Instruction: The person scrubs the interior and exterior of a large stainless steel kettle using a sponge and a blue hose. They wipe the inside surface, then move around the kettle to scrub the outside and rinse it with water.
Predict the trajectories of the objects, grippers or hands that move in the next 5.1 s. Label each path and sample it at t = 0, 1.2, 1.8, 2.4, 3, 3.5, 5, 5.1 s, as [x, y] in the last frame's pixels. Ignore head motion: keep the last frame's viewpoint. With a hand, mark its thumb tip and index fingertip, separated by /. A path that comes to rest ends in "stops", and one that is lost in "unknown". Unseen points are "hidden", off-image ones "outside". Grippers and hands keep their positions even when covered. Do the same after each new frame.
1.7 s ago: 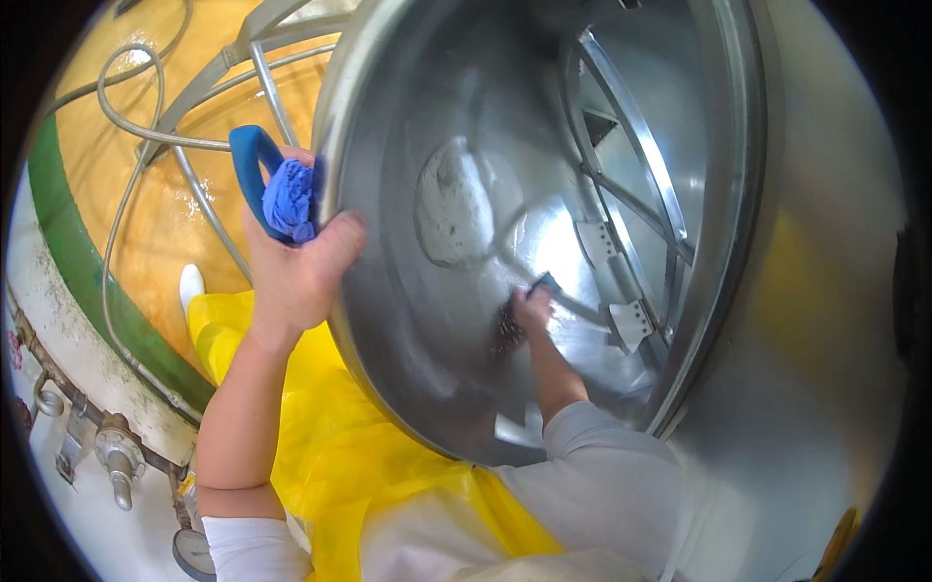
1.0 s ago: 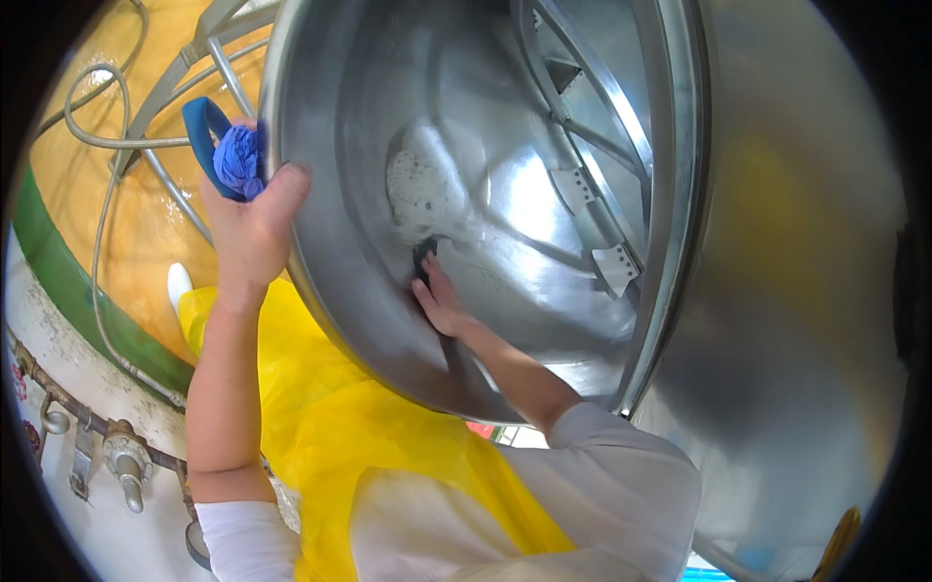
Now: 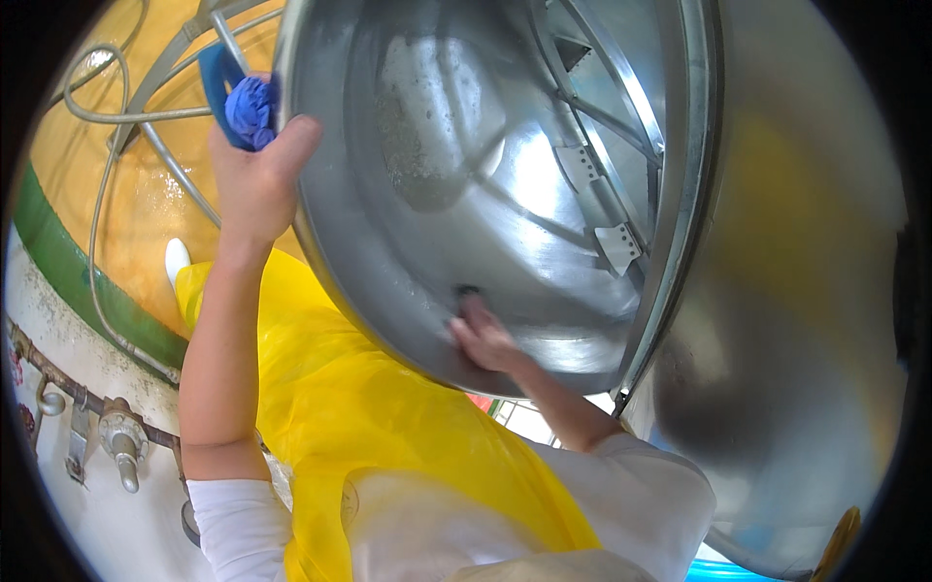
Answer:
dark green scouring pad: [467, 300] [511, 297] [472, 313] [427, 340] [392, 207] [368, 96] [416, 23] [392, 99]
blue brush bunched with purple glove: [239, 100] [241, 91] [243, 89] [235, 94] [246, 113] [267, 106] [275, 117] [274, 117]
large stainless steel tilting kettle: [561, 175] [561, 194] [563, 203] [562, 201] [576, 167] [597, 153] [596, 78] [588, 70]
left hand: [306, 117]/[290, 96] [302, 115]/[297, 95] [310, 103]/[291, 106] [301, 115]/[293, 92] [324, 90]/[303, 107] [331, 110]/[311, 119] [335, 123]/[302, 125] [330, 121]/[300, 121]
right hand: [453, 321]/[470, 296] [487, 295]/[496, 288] [463, 337]/[471, 315] [443, 395]/[441, 348] [300, 71]/outside [364, 120]/[374, 83] [410, 43]/[419, 16] [399, 127]/[397, 94]

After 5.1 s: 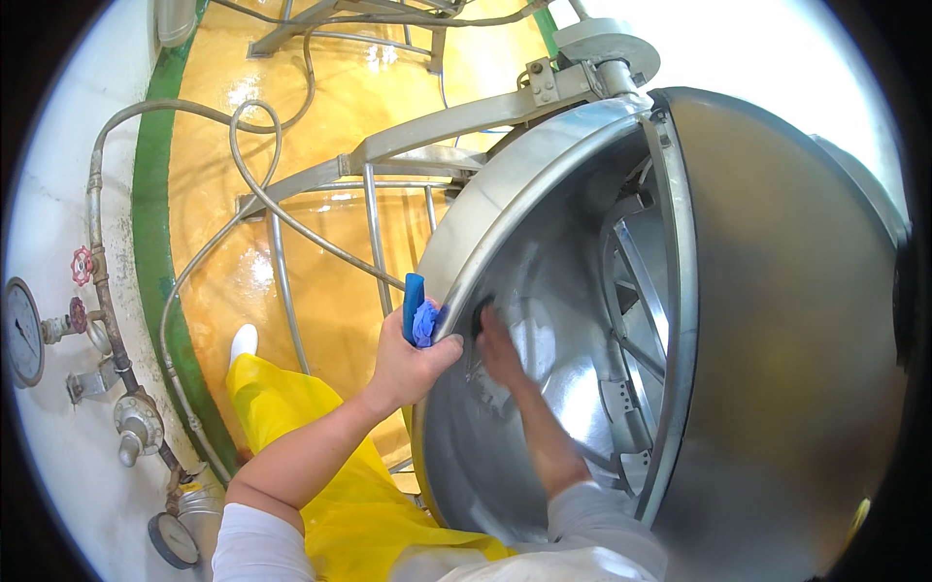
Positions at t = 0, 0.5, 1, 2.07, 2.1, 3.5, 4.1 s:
dark green scouring pad: [482, 314] [540, 252] [629, 151] [574, 331] [573, 321] hidden hidden
large stainless steel tilting kettle: [626, 338] [632, 339] [632, 337] [614, 317] [613, 317] [601, 327] [576, 315]
left hand: [457, 336]/[435, 324] [446, 348]/[429, 320] [452, 346]/[430, 325] [453, 352]/[430, 316] [454, 351]/[429, 318] [457, 349]/[433, 317] [461, 363]/[440, 313]
right hand: [481, 340]/[487, 311] [529, 222]/[549, 200] [583, 164]/[630, 149] [563, 299]/[576, 309] [562, 299]/[574, 310] [618, 156]/[639, 146] [567, 184]/[601, 158]

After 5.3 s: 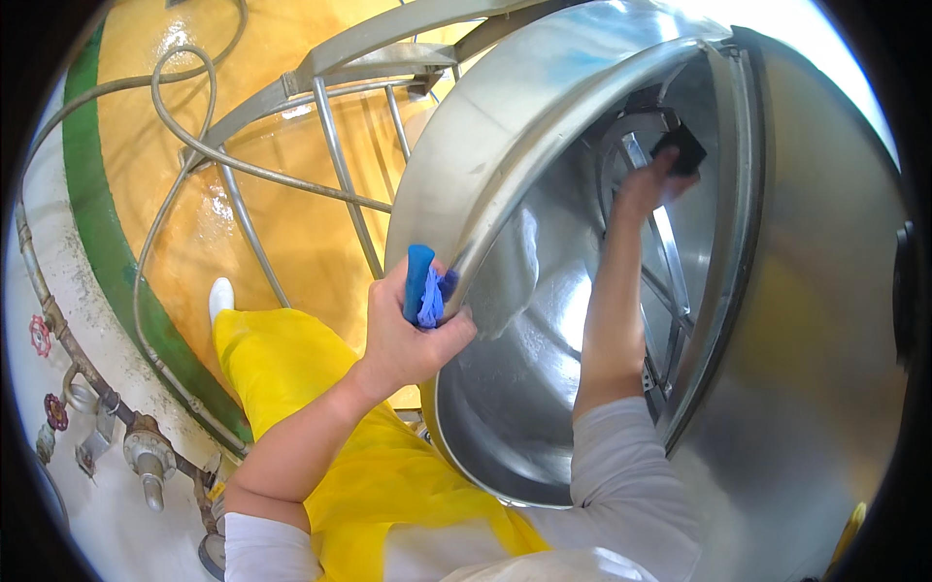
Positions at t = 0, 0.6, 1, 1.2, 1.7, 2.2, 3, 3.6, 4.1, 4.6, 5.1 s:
dark green scouring pad: [679, 151] [714, 127] [732, 125] [739, 132] hidden hidden hidden hidden hidden hidden hidden
blue brush bunched with purple glove: [424, 288] [415, 312] [407, 318] [406, 318] [400, 318] [404, 317] [416, 320] [409, 316] [421, 315] stops
large stainless steel tilting kettle: [619, 276] [608, 233] [598, 221] [598, 229] [591, 223] [597, 226] [601, 221] [594, 214] [600, 215] [589, 211] [585, 215]
left hand: [465, 310]/[437, 291] [465, 327]/[436, 304] [463, 332]/[431, 304] [461, 331]/[430, 303] [463, 335]/[429, 302] [464, 334]/[431, 304] [470, 335]/[440, 303] stops
right hand: [669, 147]/[685, 153] [699, 120]/[714, 122] [717, 126]/[718, 106] [728, 119]/[730, 108] [506, 264]/[508, 256] [569, 107]/[584, 95] [645, 99]/[659, 91] [598, 105]/[614, 94] [568, 127]/[584, 112] [639, 104]/[657, 96] [653, 117]/[671, 109]

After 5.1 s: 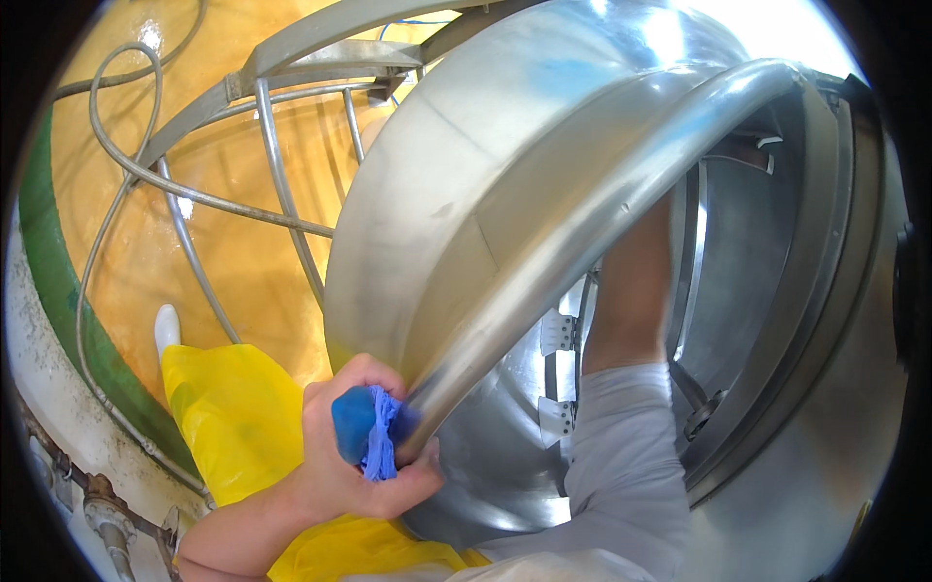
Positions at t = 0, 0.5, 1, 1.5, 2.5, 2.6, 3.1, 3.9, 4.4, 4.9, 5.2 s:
blue brush bunched with purple glove: [366, 429] [368, 435] [378, 424] [354, 422] [344, 424] [344, 416] [342, 412] [349, 427] [347, 419] [387, 427] [391, 417]
large stainless steel tilting kettle: [590, 288] [592, 291] [587, 305] [610, 314] [620, 295] [615, 283] [614, 270] [621, 293] [621, 287] [602, 301] [605, 305]
left hand: [437, 447]/[393, 411] [439, 454]/[396, 413] [440, 451]/[400, 406] [425, 448]/[382, 406] [422, 445]/[374, 411] [419, 439]/[370, 406] [418, 430]/[370, 399] [426, 451]/[381, 413] [423, 441]/[375, 410] [438, 453]/[399, 411] [440, 449]/[404, 407]
right hand: [645, 138]/[664, 130] [593, 174]/[614, 159] [471, 306]/[483, 286] [626, 106]/[646, 103] [583, 115]/[614, 107] [503, 150]/[536, 128] [529, 131]/[554, 110] [646, 115]/[670, 103] [568, 113]/[615, 103] [624, 116]/[659, 117] [625, 117]/[658, 119]

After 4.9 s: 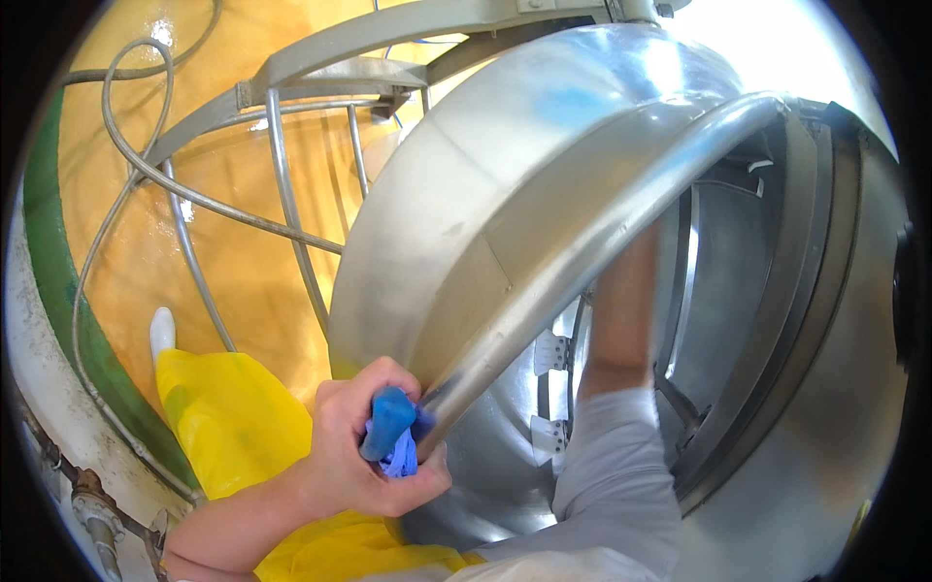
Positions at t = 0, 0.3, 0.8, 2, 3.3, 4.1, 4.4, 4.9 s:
blue brush bunched with purple glove: [392, 431] [396, 421] [393, 429] [381, 418] [385, 445] [374, 424] [374, 405] [349, 396]
large stainless steel tilting kettle: [597, 313] [600, 316] [604, 303] [613, 310] [641, 336] [620, 313] [620, 324] [618, 328]
left hand: [441, 457]/[404, 415] [443, 453]/[410, 411] [441, 457]/[408, 415] [436, 448]/[397, 410] [439, 466]/[405, 425] [430, 450]/[394, 417] [421, 430]/[383, 401] [407, 427]/[374, 382]

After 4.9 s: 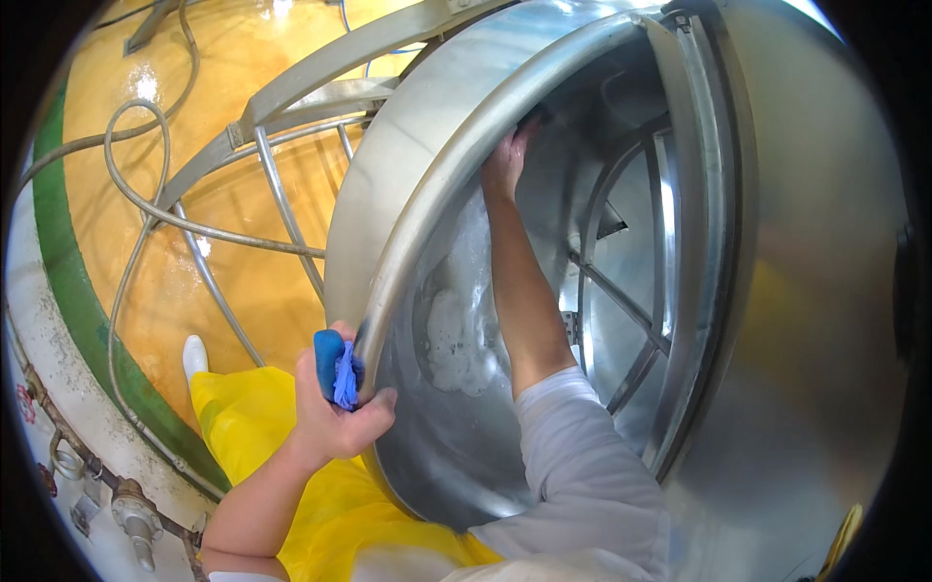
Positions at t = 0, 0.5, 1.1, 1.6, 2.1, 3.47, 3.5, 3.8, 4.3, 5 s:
dark green scouring pad: [530, 122] hidden hidden hidden hidden [535, 258] [513, 213] [538, 270] [530, 271] [572, 267]
blue brush bunched with purple glove: [336, 368] [341, 374] [339, 386] [333, 380] [327, 379] [315, 366] [304, 366] [303, 369] [309, 369] [282, 384]
large stainless steel tilting kettle: [575, 284] [573, 266] [558, 253] [563, 250] [569, 250] [586, 311] [566, 289] [567, 292] [563, 294] [535, 289]
left hand: [388, 392]/[357, 355] [391, 397]/[358, 368] [395, 407]/[359, 377] [387, 405]/[351, 354] [385, 405]/[350, 351] [372, 400]/[340, 326] [372, 400]/[339, 325] [369, 404]/[339, 322] [374, 397]/[345, 328] [362, 419]/[322, 326]
right hand: [498, 138]/[521, 127] [472, 158]/[498, 127] [462, 170]/[475, 141] [394, 284]/[401, 242] [428, 264]/[435, 220] [501, 240]/[508, 227] [502, 214]/[514, 204] [518, 258]/[540, 257] [510, 272]/[534, 264] [552, 269]/[575, 258]

